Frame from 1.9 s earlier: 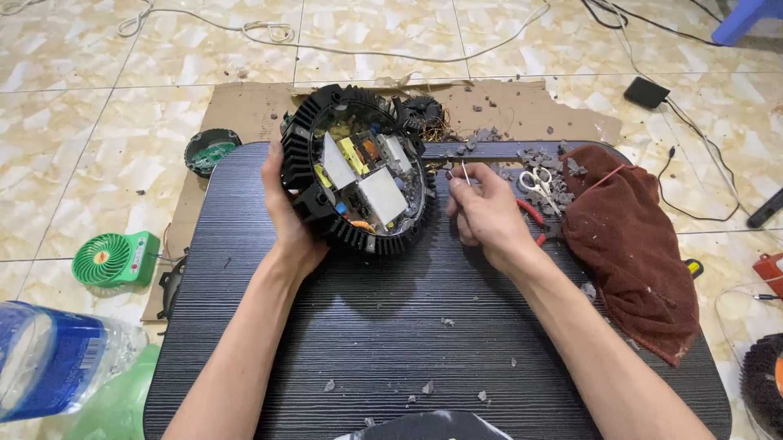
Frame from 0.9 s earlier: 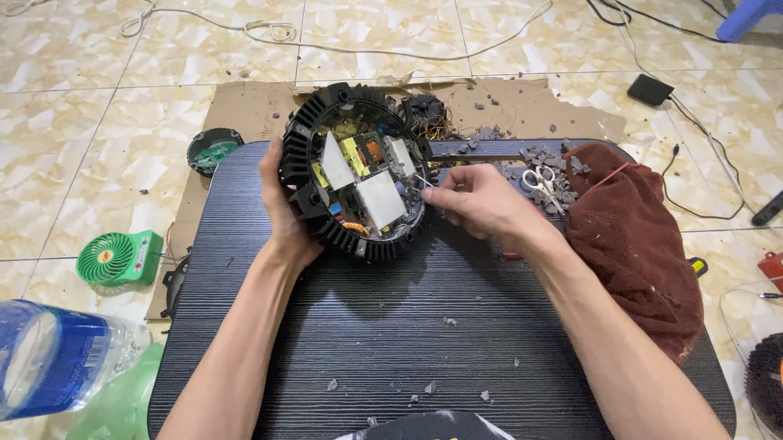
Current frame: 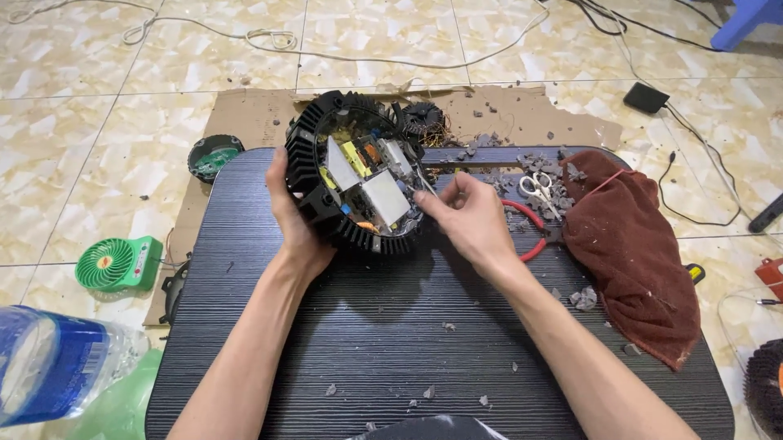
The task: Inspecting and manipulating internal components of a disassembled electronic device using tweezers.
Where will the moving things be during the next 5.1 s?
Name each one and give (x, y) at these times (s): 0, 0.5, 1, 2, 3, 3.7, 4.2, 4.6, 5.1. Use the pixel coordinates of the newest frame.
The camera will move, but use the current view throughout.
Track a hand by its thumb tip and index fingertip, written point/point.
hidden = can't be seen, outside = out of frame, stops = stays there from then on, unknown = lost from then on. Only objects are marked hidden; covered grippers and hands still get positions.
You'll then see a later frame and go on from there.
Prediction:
round black finned housing with circuit board: (356, 174) (358, 172) (359, 164) (367, 158) stops
metal tweezers: (434, 192) (434, 205) (428, 221) (432, 196) (430, 208) stops
left hand: (273, 147)/(327, 159) (279, 161)/(335, 158) (326, 180)/(314, 162) (337, 193)/(321, 178) (344, 189)/(326, 173) (341, 188)/(324, 173) (337, 198)/(322, 177) (335, 209)/(322, 186) (333, 208)/(320, 185)
right hand: (420, 195)/(436, 207) (422, 212)/(436, 218) (415, 228)/(424, 216) (431, 202)/(431, 201) (436, 211)/(434, 209) (433, 214)/(434, 210) (426, 216)/(428, 214) (431, 208)/(438, 216) (440, 216)/(429, 210)

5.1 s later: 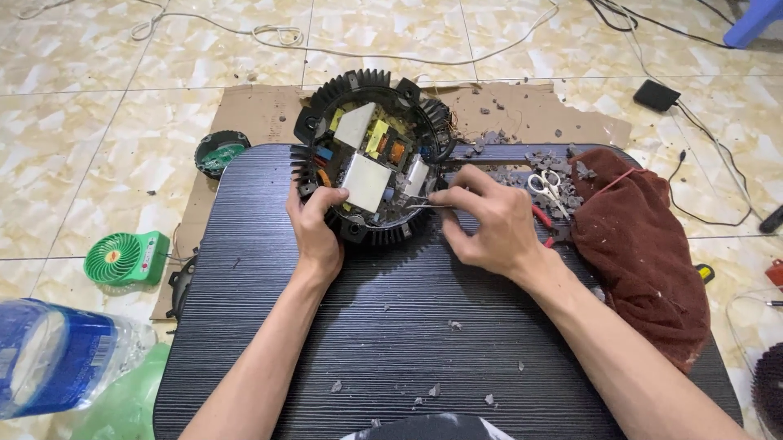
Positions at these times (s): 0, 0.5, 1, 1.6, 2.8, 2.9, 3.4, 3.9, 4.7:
metal tweezers: (434, 203) (427, 209) (419, 204) (425, 200) (448, 208) (459, 202) (459, 190) (456, 175) (462, 185)
right hand: (447, 214)/(435, 208) (446, 225)/(432, 218) (426, 213)/(426, 219) (426, 199)/(443, 200) (438, 211)/(445, 204) (446, 204)/(455, 196) (459, 173)/(459, 187) (457, 156)/(462, 166) (458, 168)/(462, 185)

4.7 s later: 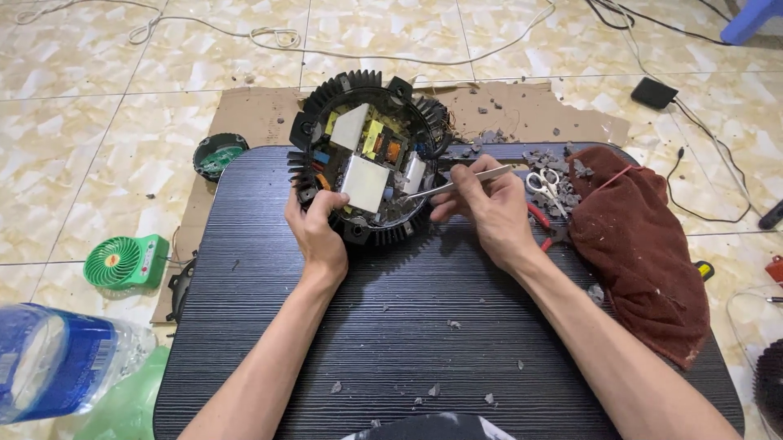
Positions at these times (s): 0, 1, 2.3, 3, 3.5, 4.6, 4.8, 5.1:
round black finned housing with circuit board: (367, 158) (347, 145) (350, 153) stops
metal tweezers: (459, 183) (490, 174) (451, 195) (455, 194) (451, 194) (447, 181) (447, 186) (453, 192)
left hand: (343, 202)/(330, 190) (327, 185)/(315, 178) (339, 201)/(309, 172) (340, 206)/(308, 173) (339, 202)/(307, 168) (335, 211)/(307, 180) (335, 209)/(307, 179) (337, 197)/(311, 171)
right hand: (454, 167)/(459, 184) (478, 161)/(481, 170) (441, 185)/(450, 194) (446, 185)/(457, 193) (443, 184)/(452, 193) (431, 172)/(445, 182) (435, 175)/(448, 184) (442, 180)/(452, 191)

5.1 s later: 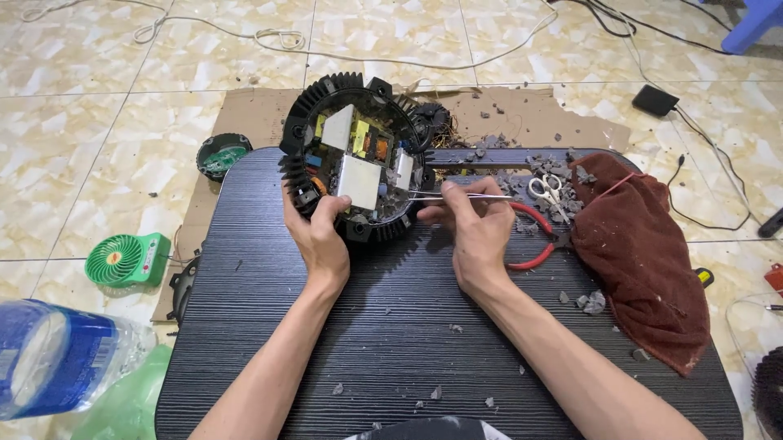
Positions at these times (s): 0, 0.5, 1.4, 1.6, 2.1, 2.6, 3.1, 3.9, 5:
metal tweezers: (458, 196) (457, 196) (451, 172) (439, 176) (461, 189) (458, 195) (450, 192) (457, 200) (444, 196)
right hand: (447, 184)/(457, 194) (447, 183)/(457, 193) (436, 167)/(451, 171) (428, 166)/(443, 168) (442, 179)/(455, 191) (432, 186)/(443, 201) (428, 185)/(439, 196) (427, 195)/(437, 197) (422, 196)/(435, 207)

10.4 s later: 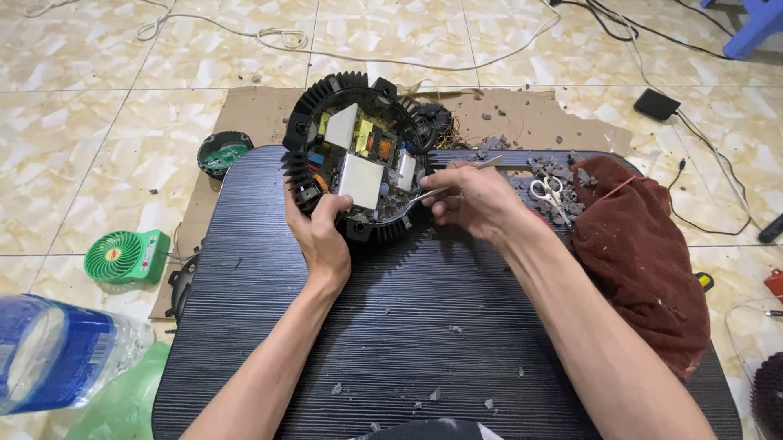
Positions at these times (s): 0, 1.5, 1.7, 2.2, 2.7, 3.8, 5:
right hand: (428, 182)/(445, 183) (421, 186)/(439, 189) (422, 188)/(440, 188) (425, 186)/(442, 199) (412, 183)/(430, 200) (438, 160)/(435, 164) (445, 184)/(446, 181)

